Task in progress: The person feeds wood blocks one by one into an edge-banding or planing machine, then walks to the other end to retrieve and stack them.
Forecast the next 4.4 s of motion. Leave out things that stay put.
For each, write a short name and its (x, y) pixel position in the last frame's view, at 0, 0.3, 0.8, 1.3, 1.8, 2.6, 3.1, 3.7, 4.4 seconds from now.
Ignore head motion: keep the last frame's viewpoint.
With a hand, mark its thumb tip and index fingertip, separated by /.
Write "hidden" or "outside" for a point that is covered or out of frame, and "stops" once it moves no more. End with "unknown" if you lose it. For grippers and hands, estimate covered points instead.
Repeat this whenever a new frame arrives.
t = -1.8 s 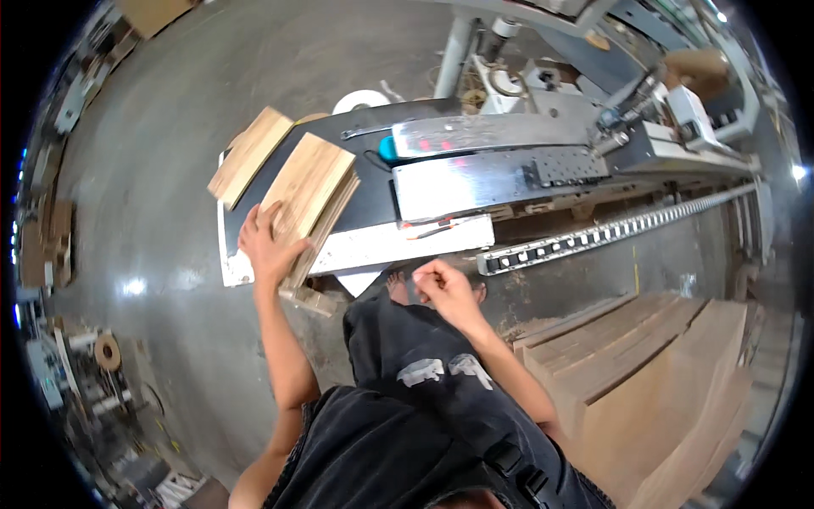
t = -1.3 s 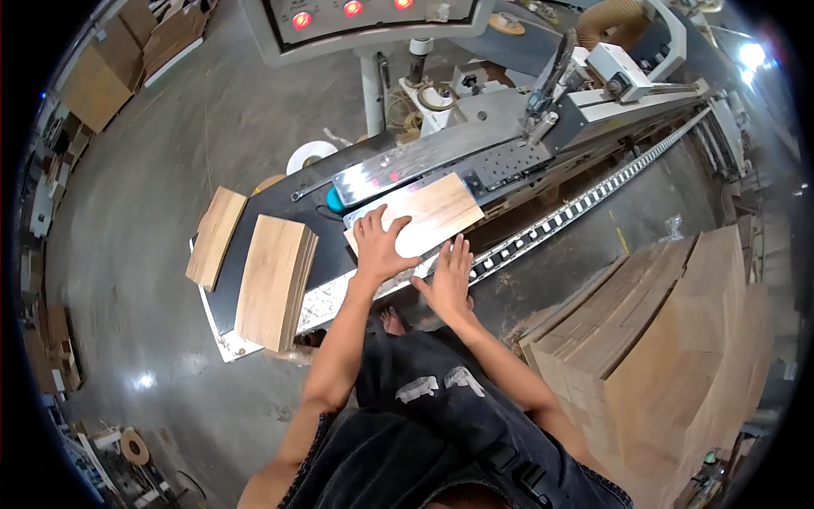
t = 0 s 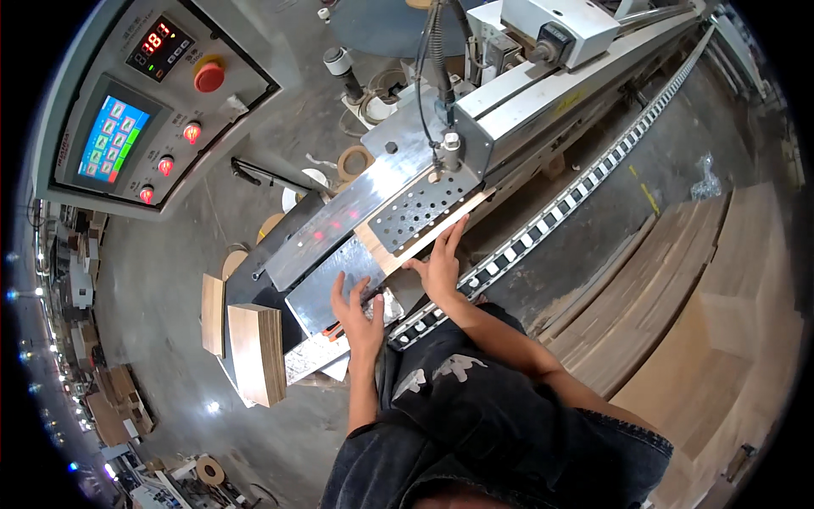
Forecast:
light wood board: (413, 244) (448, 215) (500, 173) hidden hidden hidden hidden hidden hidden
light wood board: (248, 354) (248, 354) (248, 354) (248, 356) (247, 352) (248, 351) (324, 312) (346, 268) (383, 247)
left hand: (377, 298)/(364, 280) (388, 307)/(375, 289) (376, 330)/(357, 314) (272, 324)/(250, 329) (263, 311)/(243, 303) (279, 365)/(247, 346) (339, 341)/(317, 308) (350, 319)/(334, 298) (366, 301)/(351, 281)
right hand: (405, 259)/(451, 220) (434, 231)/(477, 193) (458, 219)/(474, 207) (429, 266)/(439, 261) (435, 260)/(444, 257) (439, 256)/(449, 250) (417, 285)/(432, 266) (356, 307)/(388, 275) (378, 280)/(426, 242)

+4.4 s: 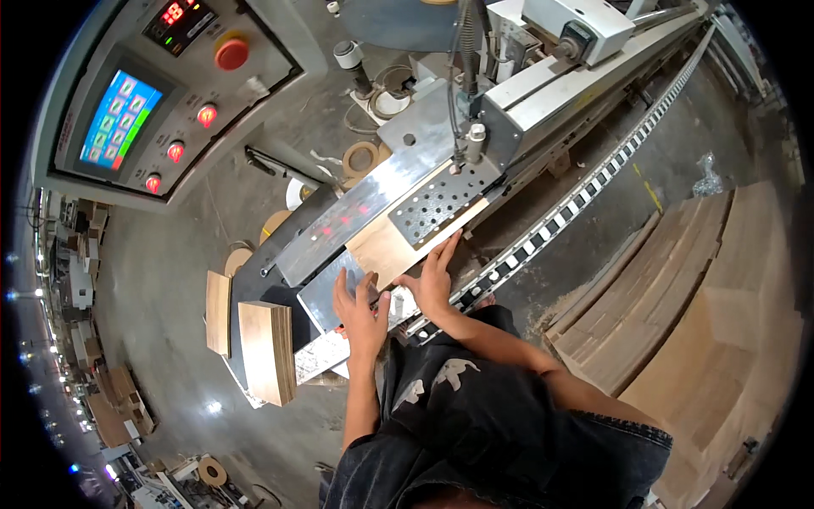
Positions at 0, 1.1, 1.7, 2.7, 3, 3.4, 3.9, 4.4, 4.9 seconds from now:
light wood board: (401, 242) (504, 174) hidden hidden hidden hidden hidden hidden hidden
light wood board: (258, 351) (258, 351) (259, 352) (321, 321) (362, 283) (364, 261) (382, 253) (436, 219) (487, 179)
left hand: (384, 298)/(368, 277) (424, 319)/(404, 305) (292, 359)/(265, 355) (338, 350)/(313, 319) (377, 313)/(360, 279) (374, 294)/(361, 266) (371, 306)/(355, 285) (419, 278)/(400, 260) (436, 281)/(419, 263)
right hand: (394, 276)/(443, 237) (460, 226)/(472, 214) (424, 262)/(442, 264) (435, 271)/(440, 260) (413, 300)/(430, 275) (371, 307)/(395, 274) (377, 290)/(417, 255) (433, 234)/(467, 197) (478, 187)/(521, 163)

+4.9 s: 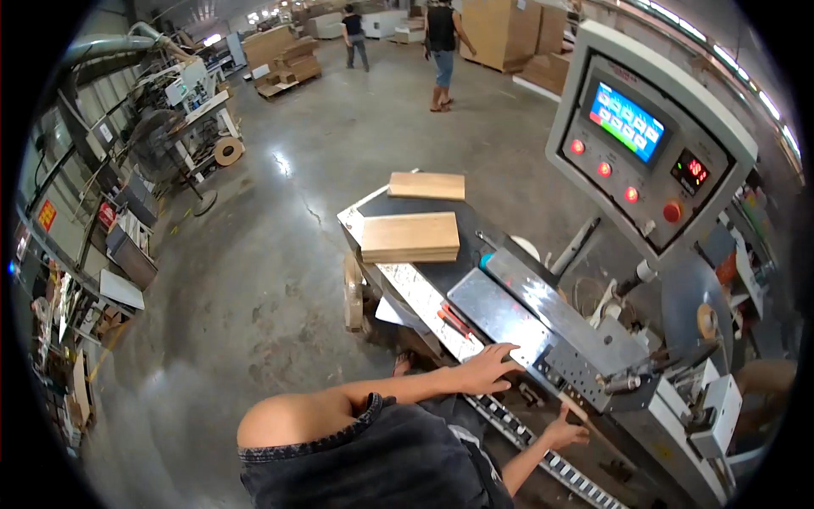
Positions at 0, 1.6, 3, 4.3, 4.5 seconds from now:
light wood board: (410, 232) (423, 236) (513, 319) (549, 373) (547, 373)
left hand: (505, 383)/(520, 366) (398, 257)/(414, 230) (481, 336)/(506, 320) (497, 377)/(517, 354) (492, 374)/(510, 349)
right hand: (567, 402)/(589, 431) (518, 387)/(530, 397) (460, 335)/(498, 353) (521, 366)/(548, 394) (522, 366)/(551, 396)

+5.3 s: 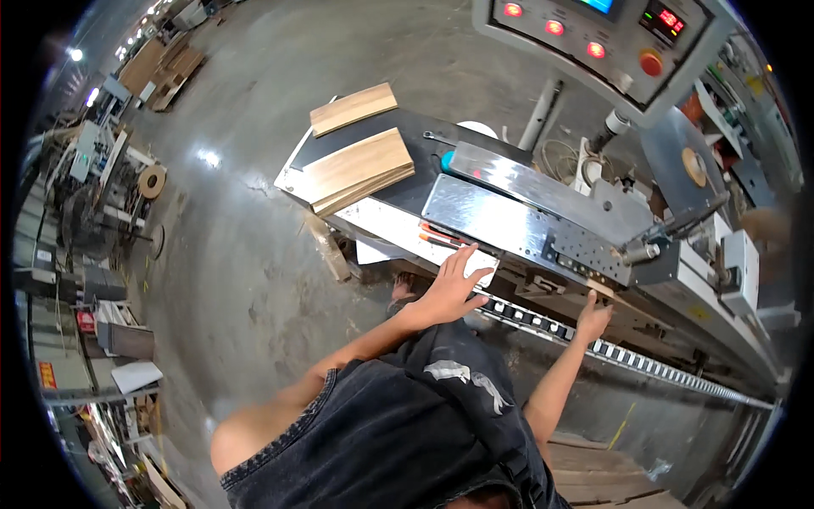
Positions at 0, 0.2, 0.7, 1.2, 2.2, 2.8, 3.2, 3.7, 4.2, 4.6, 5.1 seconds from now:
light wood board: (355, 164) (355, 164) (363, 163) (376, 160) (495, 220) (505, 219) (514, 223) (541, 247) (565, 267) (568, 259) (613, 293)
left hand: (483, 298)/(489, 268) (461, 276)/(464, 245) (364, 202)/(356, 156) (357, 195)/(359, 158) (469, 251)/(492, 218) (483, 246)/(506, 218) (484, 229)/(493, 206) (479, 212)/(478, 193) (483, 212)/(478, 195) (469, 219)/(467, 199) (354, 201)/(345, 183)
right hand: (590, 287)/(610, 305) (551, 281)/(569, 285) (507, 272)/(522, 272) (447, 215)/(451, 204) (282, 235)/(271, 213) (468, 250)/(520, 260) (477, 241)/(526, 266) (526, 259)/(571, 283) (542, 268)/(584, 289) (548, 269)/(593, 288) (602, 289)/(617, 314)

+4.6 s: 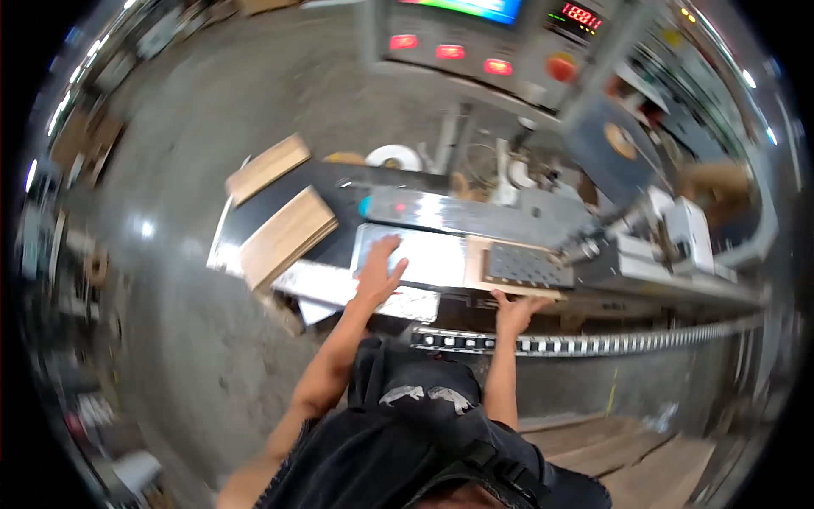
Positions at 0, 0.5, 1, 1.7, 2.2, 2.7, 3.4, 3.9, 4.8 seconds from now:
light wood board: (509, 274) (564, 289) hidden hidden hidden hidden hidden hidden hidden
light wood board: (285, 234) (285, 234) (296, 231) (379, 256) (429, 254) (440, 259) (482, 271) (522, 289) hidden
left hand: (401, 262)/(395, 242) (286, 268)/(273, 251) (295, 270)/(282, 230) (347, 289)/(357, 245) (395, 283)/(400, 253) (355, 267)/(356, 248) (448, 290)/(452, 277) (428, 287)/(429, 273) (332, 265)/(317, 239)
right hand: (491, 288)/(541, 292) (550, 289)/(572, 306) (471, 299)/(484, 306) (472, 307)/(495, 305) (390, 287)/(432, 286) (386, 274)/(444, 286) (453, 283)/(501, 291) (482, 285)/(528, 289) (401, 281)/(407, 274)

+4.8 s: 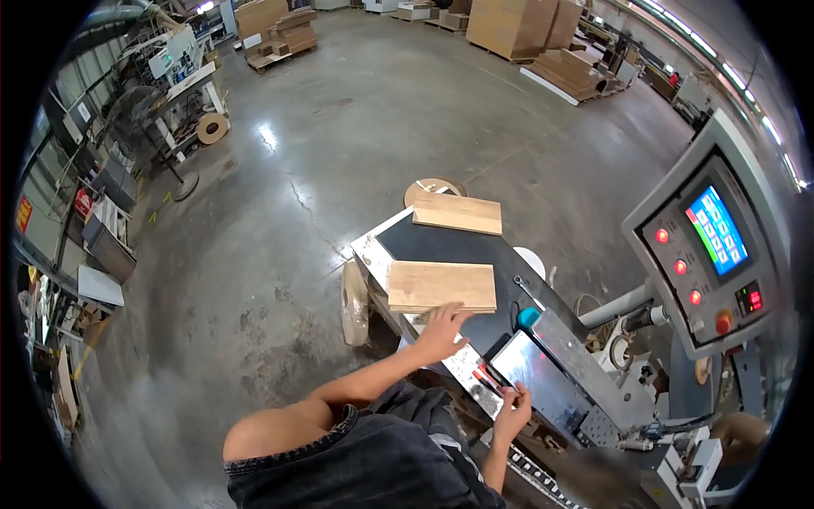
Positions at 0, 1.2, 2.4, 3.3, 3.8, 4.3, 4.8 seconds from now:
light wood board: (440, 285) (460, 289) (548, 384) (562, 417) (575, 438) (597, 463) hidden
left hand: (466, 340)/(471, 311) (426, 311)/(441, 279) (515, 387)/(529, 374) (540, 400)/(550, 386) (526, 405)/(533, 392) (501, 401)/(510, 387) (432, 319)/(437, 282)
right hand: (510, 388)/(515, 385) (465, 374)/(473, 371) (502, 384)/(533, 406) (543, 414)/(567, 441) (557, 427)/(583, 448) (575, 445)/(587, 464) (514, 414)/(545, 419)

